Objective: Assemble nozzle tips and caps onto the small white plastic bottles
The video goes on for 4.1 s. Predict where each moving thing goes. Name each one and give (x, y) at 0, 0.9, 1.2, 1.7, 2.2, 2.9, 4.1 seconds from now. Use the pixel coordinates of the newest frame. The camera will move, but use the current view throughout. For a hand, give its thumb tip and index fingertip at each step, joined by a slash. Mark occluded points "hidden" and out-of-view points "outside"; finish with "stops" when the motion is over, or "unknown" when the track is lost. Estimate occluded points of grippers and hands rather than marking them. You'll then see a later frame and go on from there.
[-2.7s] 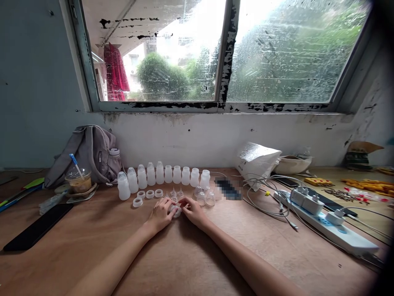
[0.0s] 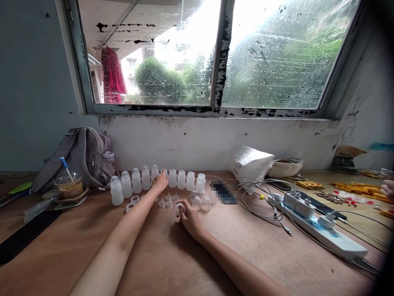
white plastic bottle: (164, 176) (164, 215) (165, 213) (164, 216) (166, 218) (163, 224) (160, 205)
white screw collar ring: (180, 210) (178, 204) (174, 207) (173, 212) (175, 216) (173, 205) (171, 195)
clear nozzle tip: (179, 213) (181, 201) (178, 206) (178, 211) (179, 214) (178, 198) (175, 190)
left hand: (168, 177)/(167, 172) (171, 215)/(167, 205) (171, 218)/(167, 207) (170, 221)/(167, 208) (173, 226)/(170, 211) (171, 221)/(174, 220) (161, 203)/(161, 200)
right hand: (181, 207)/(176, 204) (181, 204)/(181, 198) (179, 206)/(176, 203) (179, 206)/(181, 212) (179, 208)/(185, 217) (178, 214)/(170, 201) (196, 198)/(195, 193)

